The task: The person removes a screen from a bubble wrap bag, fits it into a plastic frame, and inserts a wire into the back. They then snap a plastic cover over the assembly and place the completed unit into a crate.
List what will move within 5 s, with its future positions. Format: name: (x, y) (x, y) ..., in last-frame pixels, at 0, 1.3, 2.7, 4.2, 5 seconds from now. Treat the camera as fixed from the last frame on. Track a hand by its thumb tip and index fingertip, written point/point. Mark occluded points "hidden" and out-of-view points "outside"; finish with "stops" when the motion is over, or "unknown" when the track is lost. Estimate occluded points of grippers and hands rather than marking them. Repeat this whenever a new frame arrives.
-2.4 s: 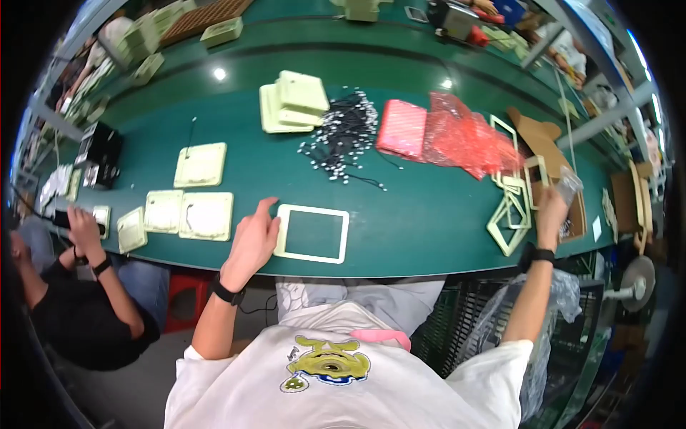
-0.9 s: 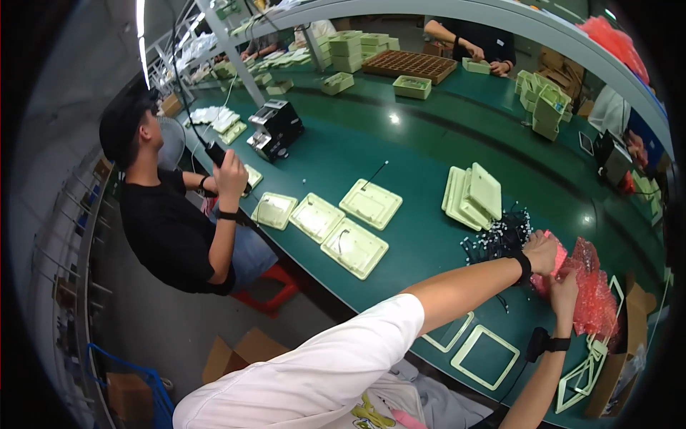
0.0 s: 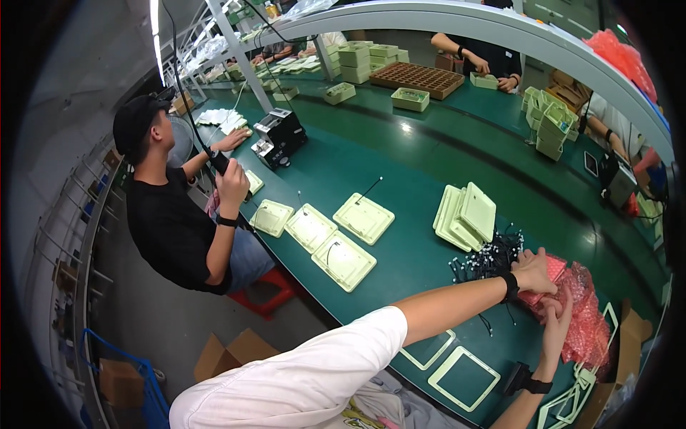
white screen panel: hidden (536, 272) (578, 340) (446, 360) (466, 375)
white screen panel: hidden (536, 272) (578, 340) (443, 356) (438, 335)
pink bubble wrap bag: (547, 281) (549, 294) (593, 336) stops
left hand: (550, 293)/(536, 254) (542, 269)/(548, 264) (559, 283)/(553, 250) (462, 326)/(482, 340) (446, 319)/(476, 316)
right hand: (546, 300)/(559, 285) (565, 316)/(572, 317) (561, 363)/(588, 325) (438, 387)/(460, 356) (468, 397)/(465, 393)

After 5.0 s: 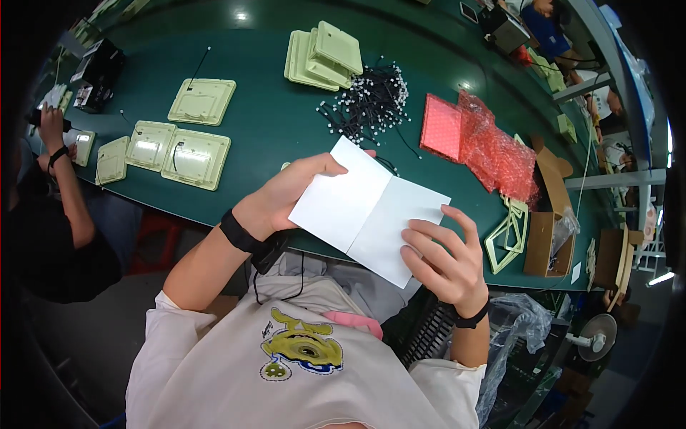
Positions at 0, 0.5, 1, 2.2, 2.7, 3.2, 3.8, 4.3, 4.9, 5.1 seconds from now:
white screen panel: (399, 231) (412, 231) (415, 230) (386, 226) stops
white screen panel: (340, 194) (340, 193) (341, 213) (326, 237) (328, 240) (326, 234) (298, 202) (308, 207) (311, 194) (309, 194)
left hand: (342, 171)/(375, 159) (334, 171)/(375, 154) (334, 198)/(383, 177) (330, 230)/(357, 209) (332, 237)/(356, 213) (329, 211)/(353, 199) (294, 184)/(289, 173) (263, 198)/(257, 171) (278, 191)/(281, 175) (279, 193)/(281, 179)
right hand: (413, 256)/(409, 252) (421, 259)/(421, 261) (425, 231)/(437, 202) (396, 260)/(384, 220) (389, 262)/(382, 224) (371, 264)/(383, 210) (311, 253)/(303, 203) (331, 238)/(318, 194) (330, 226)/(315, 186) (325, 229)/(313, 187)

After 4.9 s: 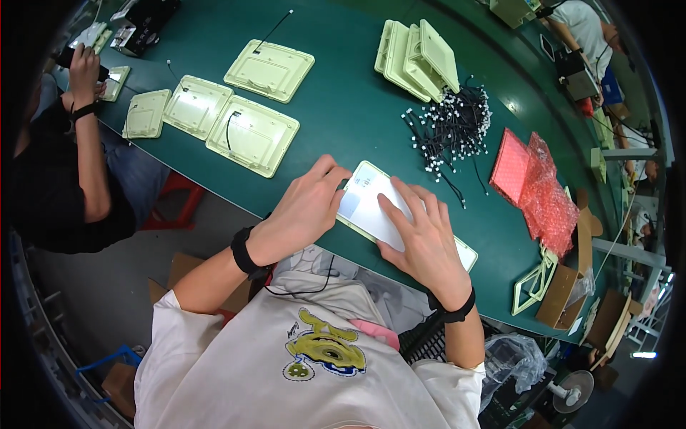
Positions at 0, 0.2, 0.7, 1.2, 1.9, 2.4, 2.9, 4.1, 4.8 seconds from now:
pale green plastic frame: (377, 205) (375, 205) (380, 203) (382, 208) (380, 223) stops
white screen panel: (377, 206) (375, 205) (380, 203) (382, 208) (382, 223) stops
black wire with white connectors: hidden hidden hidden hidden hidden (423, 147) (410, 116) (386, 220) (368, 222)
black wire with white connectors: hidden hidden hidden hidden hidden (444, 171) (488, 182) (409, 241) (452, 241)
left hand: (340, 193)/(347, 176) (341, 195)/(346, 181) (340, 196)/(346, 179) (347, 212)/(379, 176) (369, 196)/(385, 174) (424, 149)/(429, 144) (439, 91)/(439, 93) (379, 221)/(380, 216) (365, 185)/(390, 205)
right hand: (387, 243)/(385, 199) (381, 244)/(381, 199) (374, 241)/(380, 196) (402, 242)/(400, 199) (440, 197)/(451, 182) (457, 177)/(461, 179) (487, 206)/(479, 209) (407, 244)/(412, 237) (410, 253)/(416, 247)

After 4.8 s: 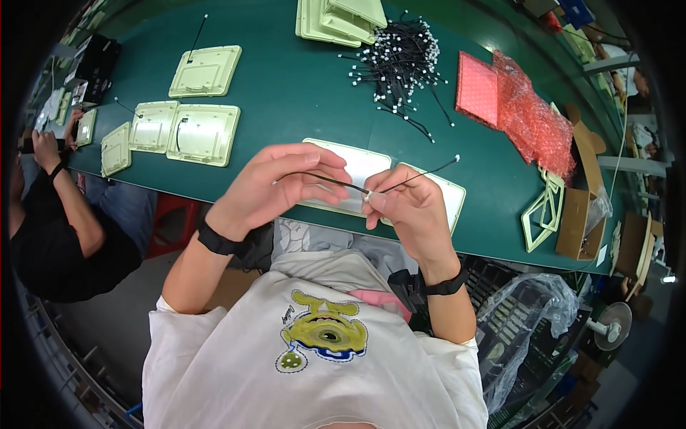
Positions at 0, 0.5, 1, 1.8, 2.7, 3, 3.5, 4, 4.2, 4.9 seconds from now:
black wire with white connectors: (317, 178) (320, 168) (285, 133) (302, 145) (308, 167) (313, 169) (316, 170) (327, 167) (328, 164) (332, 163)
black wire with white connectors: (417, 176) (417, 181) (469, 195) (462, 210) (434, 178) (429, 177) (429, 180) (425, 182) (426, 181) (421, 184)
left hand: (302, 142)/(338, 155) (355, 195)/(363, 175) (305, 152)/(306, 154) (308, 161)/(309, 158) stops
right hand: (373, 200)/(377, 192) (376, 198)/(380, 193) (433, 206)/(436, 198) (435, 208)/(429, 205) (421, 184)/(419, 181) (420, 182)/(420, 179) (421, 185)/(421, 181) stops

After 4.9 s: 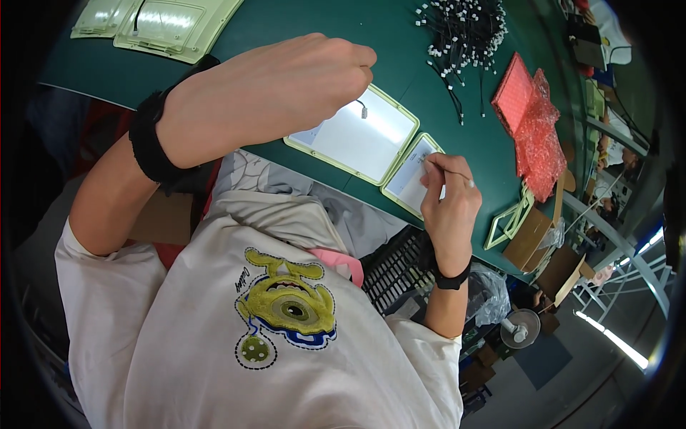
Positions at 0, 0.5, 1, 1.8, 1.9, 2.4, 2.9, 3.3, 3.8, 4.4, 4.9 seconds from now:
black wire with white connectors: (361, 105) (361, 104) (375, 113) (349, 94) (349, 88) (358, 87) (366, 87) outside stops
black wire with white connectors: (450, 171) (450, 170) (448, 170) (458, 183) stops
pale green plastic cover: hidden hidden hidden outside hidden (383, 122) (374, 127) (359, 129) (352, 128) stops
left hand: (321, 92)/(321, 89) (321, 91)/(321, 90) (337, 91)/(332, 92) (349, 106)/(356, 102) (348, 102)/(357, 101) (339, 106)/(357, 93) (322, 99)/(341, 75) (287, 145)/(342, 89) (285, 148)/(337, 95) (287, 147)/(340, 94) (282, 146)/(337, 90)
right hand: (431, 164)/(431, 160) (432, 168)/(432, 161) (434, 166)/(431, 156) outside outside/(555, 1) (445, 166)/(432, 147) (432, 163)/(422, 143) (404, 155)/(412, 131) (370, 188)/(393, 122) (373, 189)/(389, 126) (370, 184)/(382, 119)

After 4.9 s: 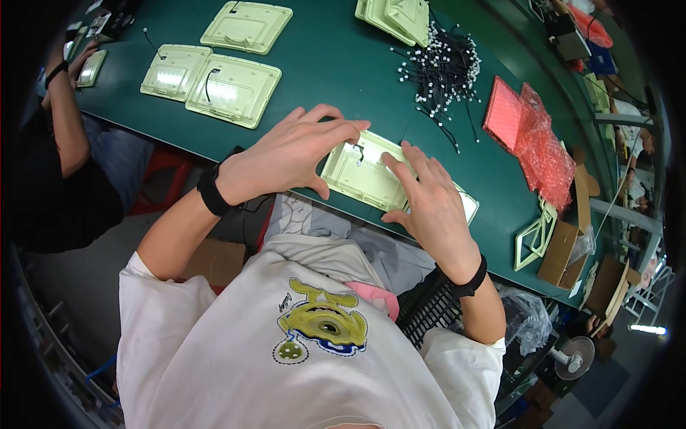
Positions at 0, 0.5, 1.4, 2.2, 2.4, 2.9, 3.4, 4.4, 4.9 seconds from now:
pale green plastic frame: hidden (313, 130) (233, 85) stops
black wire with white connectors: (446, 192) (446, 192) hidden hidden (451, 179) (450, 178) (442, 197) (442, 197) (443, 191)
pale green plastic cover: (368, 171) (313, 128) (233, 83) stops
pale green plastic cover: (408, 17) (408, 17) (400, 6) (505, 190) (462, 202) (452, 199) (438, 210) (438, 210) (441, 205)
left hand: (319, 188)/(353, 142) (304, 162)/(334, 104) (342, 207)/(360, 166) (447, 192)/(456, 189) (437, 184)/(448, 182) (428, 184)/(443, 176) (396, 220)/(433, 183) (393, 219)/(432, 187) (405, 217)/(439, 181)
right hand: (392, 216)/(389, 159) (330, 169)/(328, 111) (383, 10)/(397, 8) (516, 246)/(529, 247) (475, 248)/(488, 252) (466, 243)/(478, 247) (442, 247)/(456, 242) (444, 248)/(459, 221) (446, 246)/(463, 213)

